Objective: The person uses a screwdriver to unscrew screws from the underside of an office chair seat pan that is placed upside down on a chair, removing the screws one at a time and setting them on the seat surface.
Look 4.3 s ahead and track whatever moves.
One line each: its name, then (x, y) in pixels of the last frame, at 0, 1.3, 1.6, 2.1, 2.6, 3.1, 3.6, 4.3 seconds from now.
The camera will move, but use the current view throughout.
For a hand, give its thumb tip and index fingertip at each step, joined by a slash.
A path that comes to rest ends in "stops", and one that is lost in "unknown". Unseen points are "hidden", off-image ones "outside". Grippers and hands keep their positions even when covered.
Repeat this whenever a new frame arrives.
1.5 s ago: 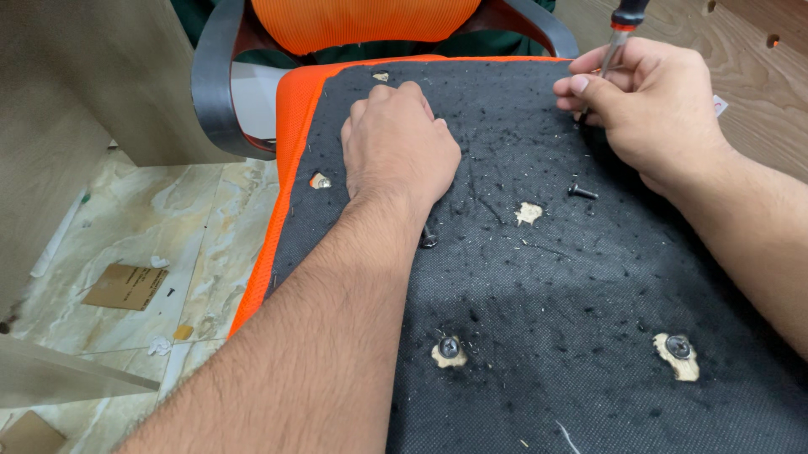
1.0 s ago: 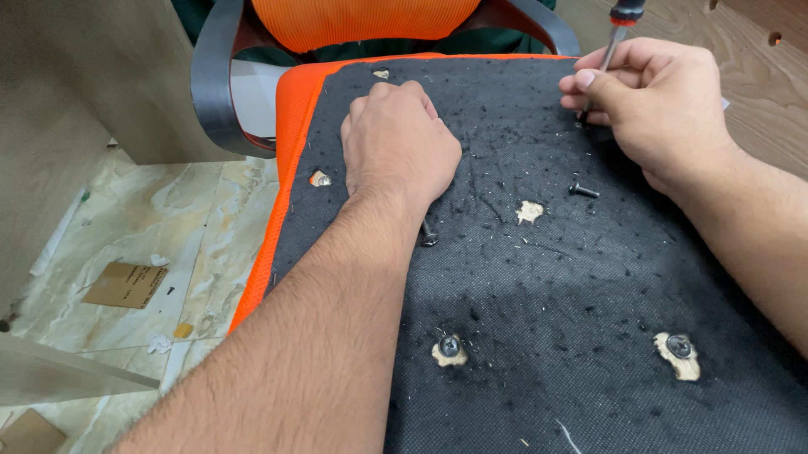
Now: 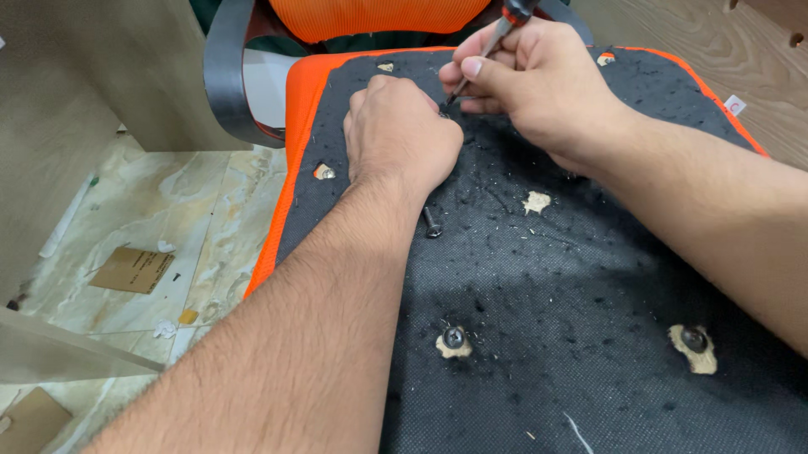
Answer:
screwdriver with red and black handle: (506, 23) (460, 26) (467, 21) (458, 31) (459, 45) (468, 39) (480, 36) (467, 49)
left hand: (443, 124)/(431, 114) (465, 85)/(445, 94) (462, 81)/(458, 77) (460, 80)/(456, 79) (462, 73)/(456, 81) (462, 81)/(458, 74) (465, 87)/(459, 97) (463, 86)/(456, 66)
right hand: (468, 58)/(462, 61) (487, 61)/(462, 38) (484, 74)/(457, 49) (467, 75)/(445, 57) (462, 72)/(443, 64) (461, 67)/(442, 63) (465, 68)/(445, 62) (459, 80)/(441, 79)

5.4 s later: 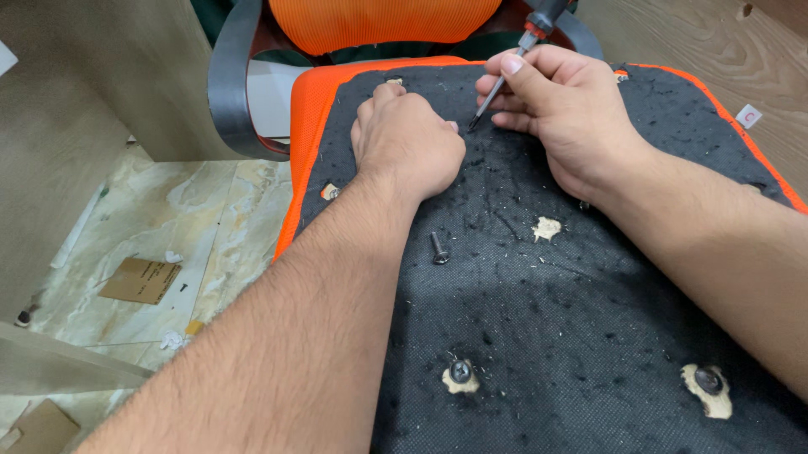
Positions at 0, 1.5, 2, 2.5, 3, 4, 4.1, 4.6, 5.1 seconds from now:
screwdriver with red and black handle: (530, 38) (566, 18) (624, 3) (645, 24) (639, 26) (613, 40) (614, 41) (627, 34) (636, 30)
left hand: (454, 129)/(423, 116) (464, 127)/(446, 102) (457, 128)/(438, 108) (452, 141)/(436, 109) (449, 143)/(429, 112) (447, 137)/(435, 120) stops
right hand: (511, 55)/(494, 69) (538, 35)/(525, 48) (598, 19)/(588, 33) (614, 55)/(607, 55) (612, 55)/(603, 63) (588, 72)/(595, 75) (588, 71)/(594, 76) (602, 71)/(584, 74) (598, 75)/(587, 67)

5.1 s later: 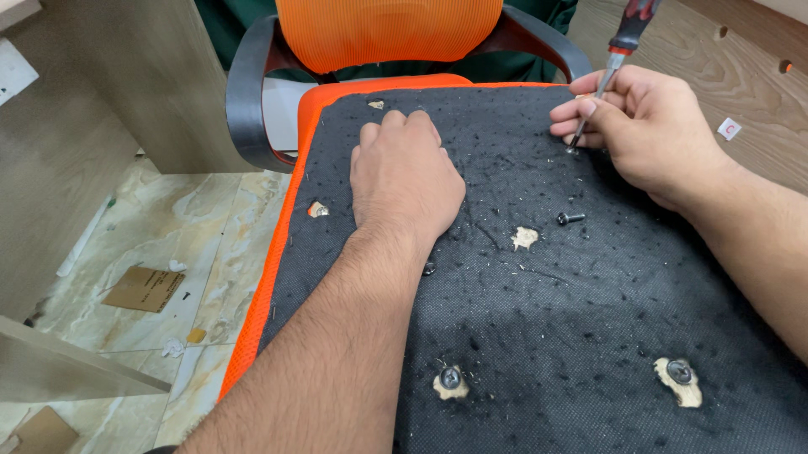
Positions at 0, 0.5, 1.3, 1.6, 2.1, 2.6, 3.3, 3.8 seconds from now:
screwdriver with red and black handle: (617, 57) (601, 56) (607, 67) (594, 58) (601, 56) (622, 55) stops
right hand: (583, 98)/(572, 90) (579, 102)/(568, 93) (566, 117)/(571, 109) (570, 110)/(562, 93) (577, 104)/(571, 90) (586, 95)/(580, 87) (595, 89)/(584, 78) (594, 84)/(587, 80)

